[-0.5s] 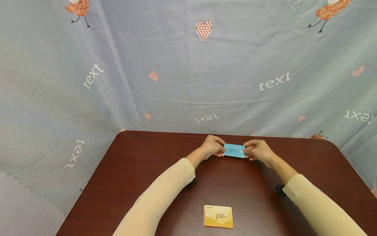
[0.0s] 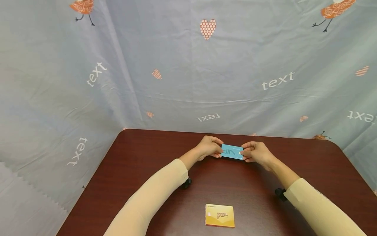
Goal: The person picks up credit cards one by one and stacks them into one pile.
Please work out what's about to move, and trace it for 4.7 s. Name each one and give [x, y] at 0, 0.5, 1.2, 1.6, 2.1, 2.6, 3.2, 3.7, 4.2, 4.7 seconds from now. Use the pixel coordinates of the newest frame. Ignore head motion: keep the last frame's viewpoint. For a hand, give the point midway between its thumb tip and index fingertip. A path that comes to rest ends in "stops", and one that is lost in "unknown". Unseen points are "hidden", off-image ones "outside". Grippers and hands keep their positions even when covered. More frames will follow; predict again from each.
light blue VIP card: [232, 152] [231, 153] [229, 158] [228, 163] [225, 168] [223, 173] [222, 179] [222, 187] [220, 197] [220, 207]
left hand: [215, 147] [214, 148] [212, 153] [210, 158] [207, 163] [205, 169] [203, 175] [202, 183] [201, 192] [201, 199]
right hand: [233, 150] [231, 151] [230, 155] [229, 160] [225, 164] [223, 169] [222, 175] [221, 182] [220, 192] [221, 201]

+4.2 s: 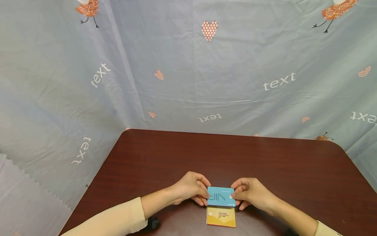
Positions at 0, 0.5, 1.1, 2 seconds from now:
light blue VIP card: [221, 197] [221, 206] [220, 214] [221, 215]
left hand: [202, 191] [203, 199] [202, 207] [201, 209]
right hand: [222, 191] [222, 200] [221, 209] [222, 210]

